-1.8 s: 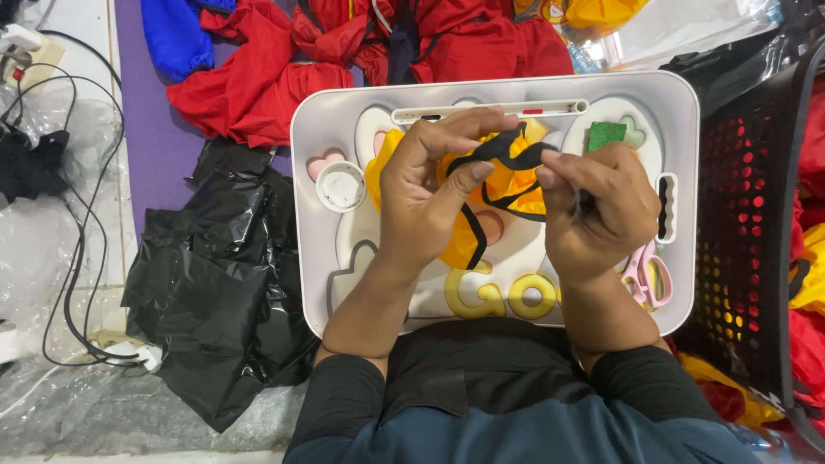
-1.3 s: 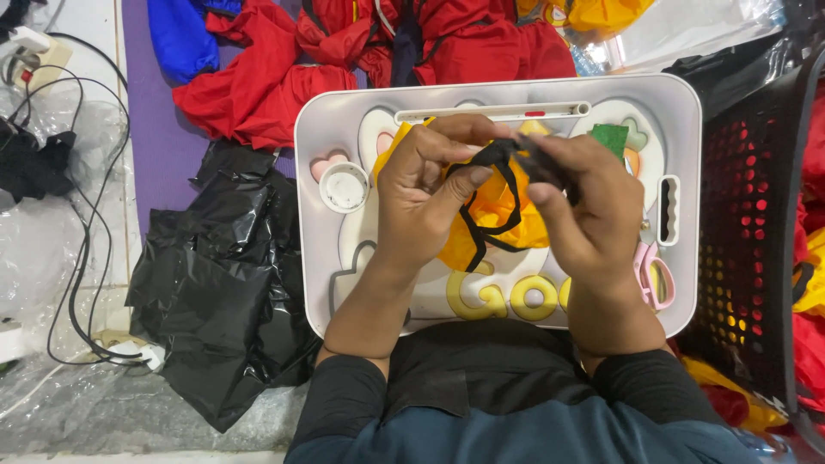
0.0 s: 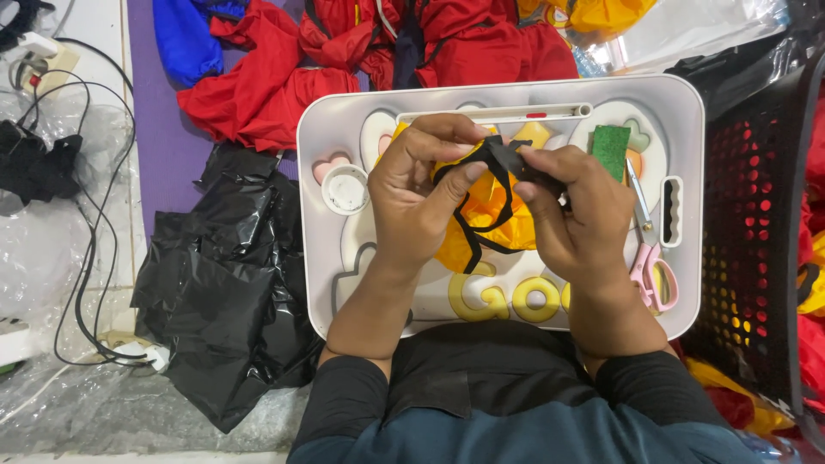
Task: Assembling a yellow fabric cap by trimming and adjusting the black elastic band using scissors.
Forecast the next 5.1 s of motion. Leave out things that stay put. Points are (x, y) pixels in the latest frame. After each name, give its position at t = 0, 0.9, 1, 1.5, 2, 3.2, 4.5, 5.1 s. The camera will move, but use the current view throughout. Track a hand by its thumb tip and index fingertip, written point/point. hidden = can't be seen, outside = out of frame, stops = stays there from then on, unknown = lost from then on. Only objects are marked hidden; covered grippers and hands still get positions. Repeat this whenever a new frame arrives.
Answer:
yellow fabric cap with black elastic band: (485, 206) (484, 216) (483, 219) (480, 224) (479, 225) (482, 211) (478, 182) (482, 195)
black thread snips: (531, 171) (529, 169) (528, 171) (528, 175) (521, 175) (578, 183) (507, 168) (566, 171)
left hand: (485, 165)/(473, 156) (464, 156)/(457, 142) (465, 158)/(458, 144) (464, 157)/(457, 134) (483, 166)/(475, 143) (526, 187)/(511, 140) (477, 165)/(477, 137) (493, 155)/(481, 156)
right hand: (515, 177)/(526, 152) (531, 177)/(522, 154) (531, 178)/(522, 155) (528, 177)/(522, 158) (520, 186)/(508, 155) (526, 174)/(542, 163) (511, 189)/(524, 163) (550, 184)/(569, 147)

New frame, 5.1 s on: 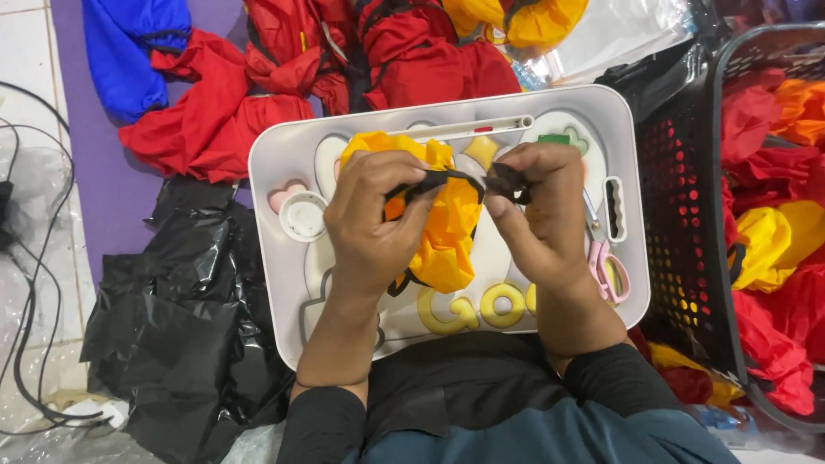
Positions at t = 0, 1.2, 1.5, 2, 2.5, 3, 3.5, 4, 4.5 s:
yellow fabric cap with black elastic band: (432, 213) (448, 202) (450, 201) (434, 180) (447, 205) (443, 202) (444, 197) (451, 178) (443, 185)
black thread snips: (508, 183) (545, 182) (522, 206) (561, 194) (583, 158) (531, 186) (512, 214) (564, 183) (565, 201)
left hand: (439, 173)/(427, 176) (426, 184)/(425, 179) (437, 182)/(436, 191) (384, 182)/(387, 174) (381, 194)/(391, 193) (404, 179)/(394, 168) (436, 185)/(433, 192) (401, 182)/(393, 199) (423, 190)/(407, 205)
right hand: (495, 196)/(508, 160) (494, 172)/(511, 150) (475, 173)/(492, 165) (503, 153)/(522, 159) (541, 151)/(542, 143) (476, 166)/(486, 163) (477, 166)/(495, 167) (532, 141)/(559, 155) (508, 177)/(521, 166)

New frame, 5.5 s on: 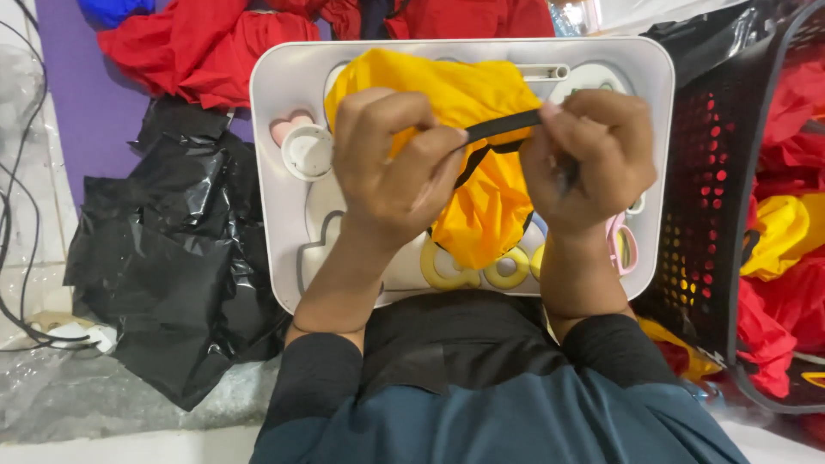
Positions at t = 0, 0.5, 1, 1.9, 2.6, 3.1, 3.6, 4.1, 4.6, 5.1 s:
yellow fabric cap with black elastic band: (470, 142) (471, 133) (472, 154) (413, 151) (471, 138) (478, 137) (465, 149) (469, 149) (469, 144) (472, 144)
black thread snips: (567, 171) (618, 166) (650, 122) (496, 158) (609, 201) (619, 188) (597, 166) (584, 181) (639, 166) (552, 211)
left hand: (458, 126)/(457, 135) (446, 127)/(442, 149) (445, 139)/(437, 147) (379, 141)/(360, 123) (452, 138)/(456, 153) (470, 149)/(474, 141) (418, 123)/(416, 140) (457, 136)/(457, 154) (424, 134)/(416, 164) (480, 143)/(479, 157)
right hand: (542, 113)/(547, 117) (576, 117)/(590, 105) (579, 103)/(588, 94) (491, 160)/(457, 125) (577, 115)/(595, 143) (583, 125)/(604, 143) (539, 128)/(565, 128) (546, 120)/(560, 123) (605, 105)/(623, 122) (501, 148)/(521, 147)

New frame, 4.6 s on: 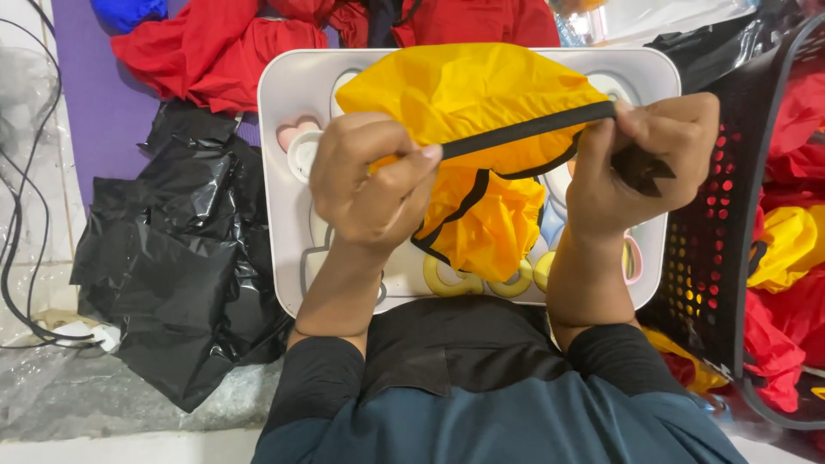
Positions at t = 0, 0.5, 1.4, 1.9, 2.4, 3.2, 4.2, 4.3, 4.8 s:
yellow fabric cap with black elastic band: (474, 144) (478, 144) (493, 141) (491, 143) (494, 142) (482, 160) (484, 142) (484, 140) (482, 149)
black thread snips: (641, 170) (554, 213) (636, 172) (569, 206) (622, 188) (651, 134) (566, 176) (572, 180) (579, 160)
left hand: (430, 134)/(423, 162) (486, 143)/(485, 157) (459, 131)/(454, 145) (484, 141)/(478, 154) (444, 131)/(447, 155) (448, 133)/(453, 141) (473, 137)/(476, 148) (468, 129)/(471, 153) (466, 128)/(497, 116)
right hand: (608, 110)/(625, 127) (506, 150)/(525, 149) (589, 109)/(615, 122) (530, 141)/(544, 138) (593, 118)/(602, 134) (598, 115)/(611, 107) (536, 138)/(550, 134) (546, 131)/(556, 131) (530, 135)/(544, 130)

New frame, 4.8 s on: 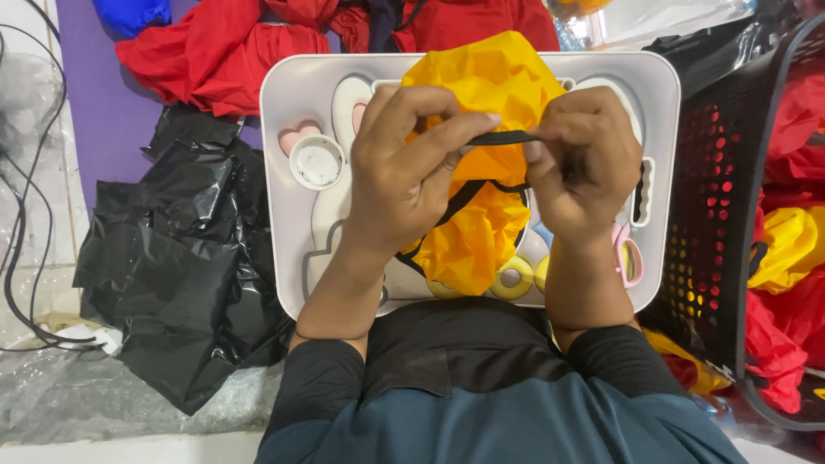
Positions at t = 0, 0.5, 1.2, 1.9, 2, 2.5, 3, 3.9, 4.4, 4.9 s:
yellow fabric cap with black elastic band: (480, 155) (464, 168) (464, 167) (462, 169) (462, 169) (463, 169) (467, 164) (504, 131) (518, 116) (509, 114)
black thread snips: (575, 165) (562, 156) (562, 118) (501, 139) (498, 139) (502, 136) (569, 144) (643, 127) (717, 103) (691, 102)
left hand: (464, 135)/(493, 123) (480, 177)/(473, 158) (466, 146)/(457, 122) (467, 150)/(455, 128) (469, 153)/(455, 129) (471, 155)/(460, 131) (477, 152)/(466, 131) (490, 153)/(490, 119) (425, 111)/(421, 94) (432, 118)/(419, 100)
right hand: (527, 141)/(541, 137) (516, 157)/(520, 152) (552, 142)/(575, 88) (502, 155)/(511, 123) (499, 155)/(507, 123) (508, 152)/(512, 123) (552, 156)/(582, 119) (617, 99)/(631, 86) (644, 110)/(654, 61) (619, 108)/(640, 62)

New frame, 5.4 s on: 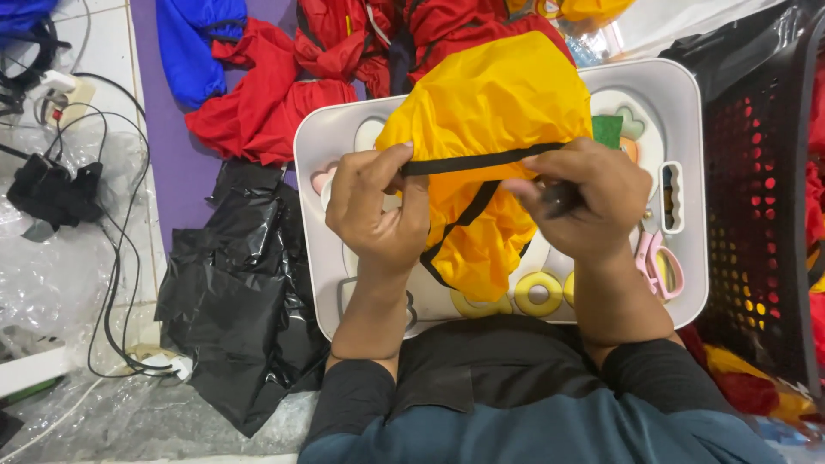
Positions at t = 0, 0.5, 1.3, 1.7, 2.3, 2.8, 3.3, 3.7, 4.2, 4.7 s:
yellow fabric cap with black elastic band: (480, 155) (471, 157) (465, 158) (456, 160) (467, 164) (469, 167) (474, 169) (475, 174) (469, 186) (471, 179)
black thread snips: (559, 197) (584, 187) (593, 166) (555, 203) (589, 181) (576, 191) (600, 186) (611, 151) (604, 145) (526, 199)
left hand: (415, 153)/(416, 148) (396, 160)/(416, 159) (453, 159)/(463, 166) (469, 177)/(477, 179) (435, 164)/(433, 175) (452, 164)/(448, 179) (436, 169)/(436, 163) (441, 180)/(443, 176) (437, 177)/(429, 169) (468, 179)/(467, 182)
right hand: (503, 175)/(524, 159) (571, 160)/(581, 154) (559, 159)/(543, 168) (511, 171)/(528, 164) (545, 157)/(561, 147) (535, 158)/(551, 155) (567, 155)/(594, 141) (569, 148)/(571, 144) (557, 138)/(564, 134) (497, 166)/(503, 158)

